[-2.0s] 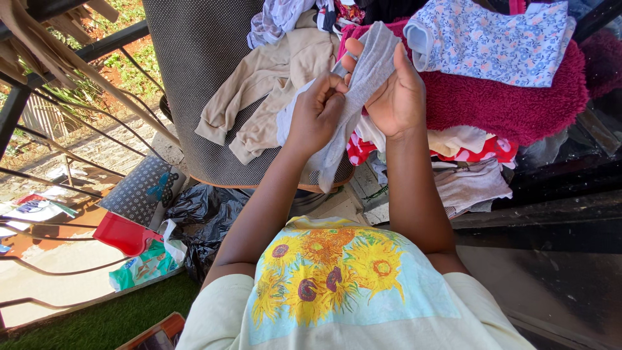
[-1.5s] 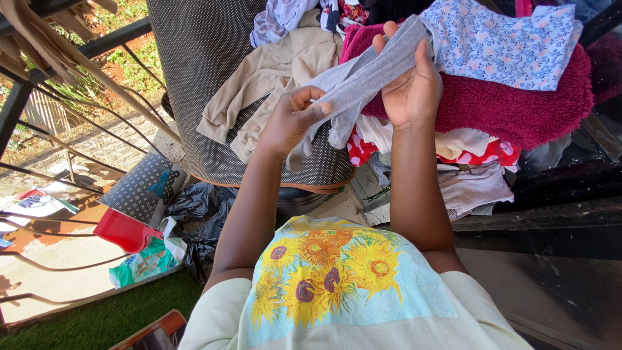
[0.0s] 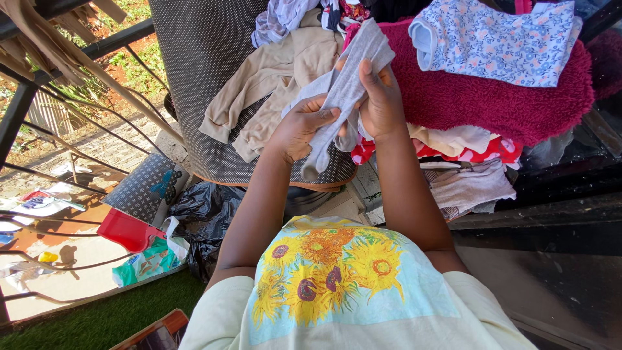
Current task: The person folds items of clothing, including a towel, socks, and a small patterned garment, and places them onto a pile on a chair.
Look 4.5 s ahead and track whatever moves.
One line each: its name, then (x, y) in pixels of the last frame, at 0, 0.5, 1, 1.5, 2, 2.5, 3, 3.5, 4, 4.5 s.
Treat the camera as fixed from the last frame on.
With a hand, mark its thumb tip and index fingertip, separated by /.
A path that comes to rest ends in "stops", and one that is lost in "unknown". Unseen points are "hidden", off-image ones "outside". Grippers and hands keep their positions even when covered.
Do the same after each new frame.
plain grey baby tights: (348, 86) (357, 87) (354, 90) (359, 89) (356, 89) (357, 86) (347, 76) (355, 73) (363, 62) (327, 77)
left hand: (337, 111)/(347, 110) (340, 98)/(342, 95) (335, 91)/(338, 88) (351, 113)/(345, 106) (347, 116)/(347, 101) (350, 101)/(356, 90) (338, 82)/(315, 26) (350, 100)/(347, 78) (349, 106)/(340, 95) (291, 56)/(290, 40)
right hand: (368, 64)/(357, 48) (374, 64)/(350, 47) (371, 82)/(354, 56) (378, 71)/(373, 57) (370, 74)/(348, 57) (371, 72)/(349, 58) (350, 84)/(342, 70) (355, 55)/(351, 41) (377, 55)/(382, 31) (379, 96)/(377, 80)

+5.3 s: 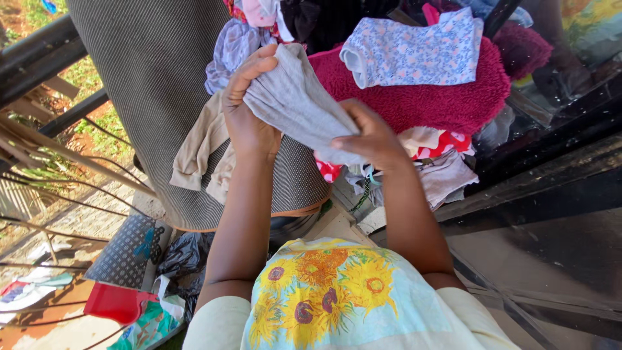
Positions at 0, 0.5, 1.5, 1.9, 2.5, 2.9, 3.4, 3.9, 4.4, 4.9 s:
plain grey baby tights: (299, 105) (426, 25) (402, 51) (390, 67) (390, 67) (390, 67) (390, 67) hidden hidden hidden
lavender white-striped baby tights: (231, 53) (231, 53) (231, 53) (217, 93) (210, 117) (249, 156) (245, 157) (336, 176) (449, 258) (525, 304)
left hand: (270, 78)/(269, 65) (377, 52)/outside (269, 76)/(266, 67) (221, 111)/(231, 97) (255, 166)/(254, 142) (235, 152)/(244, 129) (286, 145)/(295, 121) (304, 132)/(306, 129) (389, 169)/(389, 172) (446, 261)/(472, 247)
right hand: (335, 146)/(331, 111) (491, 14)/outside (402, 79)/(403, 43) (277, 136)/(271, 121) (303, 133)/(287, 110) (351, 144)/(334, 117) (328, 158)/(320, 135) (437, 155)/(432, 171) (415, 208)/(412, 206) (498, 249)/(488, 243)

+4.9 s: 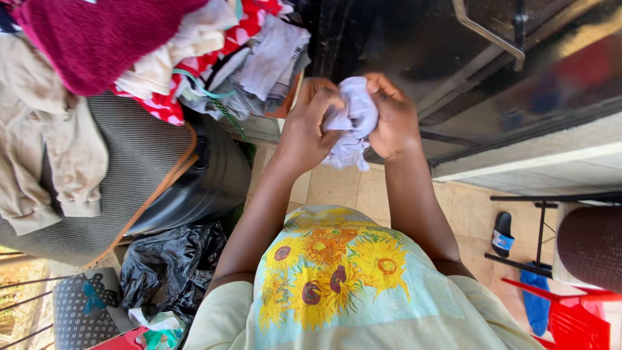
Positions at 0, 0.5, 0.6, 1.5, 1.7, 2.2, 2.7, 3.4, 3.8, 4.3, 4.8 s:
lavender white-striped baby tights: (352, 119) (358, 139) (353, 150) (357, 124) (351, 132) (331, 136) (326, 123) (328, 125) (326, 127) (333, 117) (318, 131)
left hand: (335, 132)/(337, 103) (354, 145)/(348, 106) (341, 144)/(342, 108) (333, 130)/(318, 112) (323, 138)/(316, 116) (317, 117)/(310, 109) (314, 120)/(312, 101) (304, 120)/(295, 112) (316, 104)/(316, 103) (311, 109)/(309, 102) (313, 85)/(298, 87)
right hand: (369, 88)/(360, 89) (371, 98)/(359, 99) (366, 103)/(357, 101) (405, 88)/(406, 92) (403, 81)/(397, 90) (365, 119)/(365, 102) (352, 118)/(355, 95) (366, 96)/(375, 92) (348, 102)/(350, 102) (373, 93)/(365, 91) (329, 94)/(329, 96)

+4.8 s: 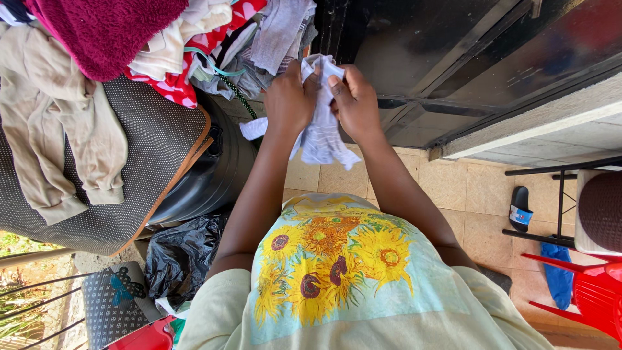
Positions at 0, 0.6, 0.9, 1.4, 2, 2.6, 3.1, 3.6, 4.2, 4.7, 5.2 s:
lavender white-striped baby tights: (322, 117) (325, 109) (357, 83) (417, 59) (416, 57) (391, 69) (393, 61) (396, 60) (398, 62) (381, 62) (351, 72)
left hand: (316, 68)/(300, 72) (331, 89)/(323, 70) (328, 126)/(334, 113) (282, 111)/(278, 118) (254, 103)/(254, 96) (312, 100)/(315, 98) (286, 101)/(283, 102) (279, 109)/(281, 91) (228, 96)/(216, 86) (268, 124)/(259, 120) (331, 91)/(328, 85)
right hand: (333, 77)/(332, 80) (324, 99)/(330, 69) (381, 38)/(378, 27) (503, 6)/outside (489, 3)/outside (444, 2)/outside (443, 8)/(416, 1) (448, 9)/(421, 4) (450, 17)/(427, 13) (422, 17)/(402, 20) (372, 34)/(359, 36)

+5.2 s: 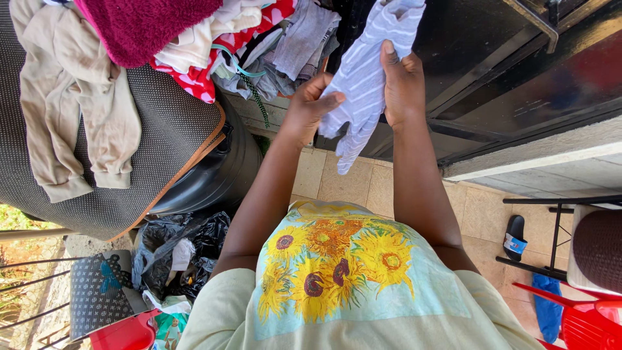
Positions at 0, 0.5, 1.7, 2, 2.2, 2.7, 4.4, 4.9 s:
lavender white-striped baby tights: (364, 80) (356, 84) (346, 88) (352, 92) (345, 97) (335, 97) (250, 84) (189, 75)
left hand: (343, 96)/(340, 91) (330, 90)/(324, 92) (335, 92)/(340, 83) (336, 119)/(342, 104) (334, 114)/(340, 100) (321, 89)/(328, 80) (236, 101)/(235, 68) (179, 97)/(167, 64)
right hand: (388, 44)/(375, 45) (378, 54)/(367, 59) (359, 76)/(350, 59) (377, 53)/(367, 47) (375, 55)/(357, 55) (356, 73)/(362, 63) (307, 34)/(307, 20) unknown

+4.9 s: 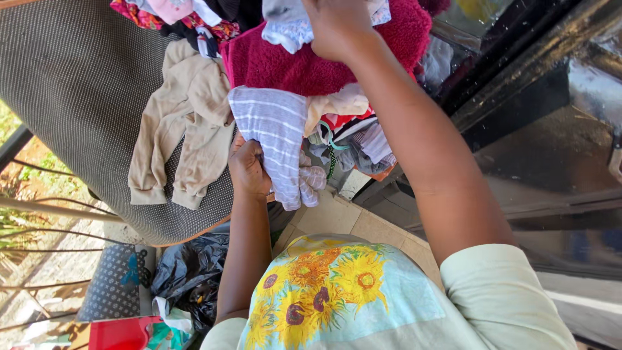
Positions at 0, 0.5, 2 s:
lavender white-striped baby tights: (275, 131) (286, 115) (385, 117)
blue floral folded garment: (349, 60) (412, 88) hidden
left hand: (260, 146)/(261, 119) (274, 129)/(280, 104) (382, 118)/(379, 93)

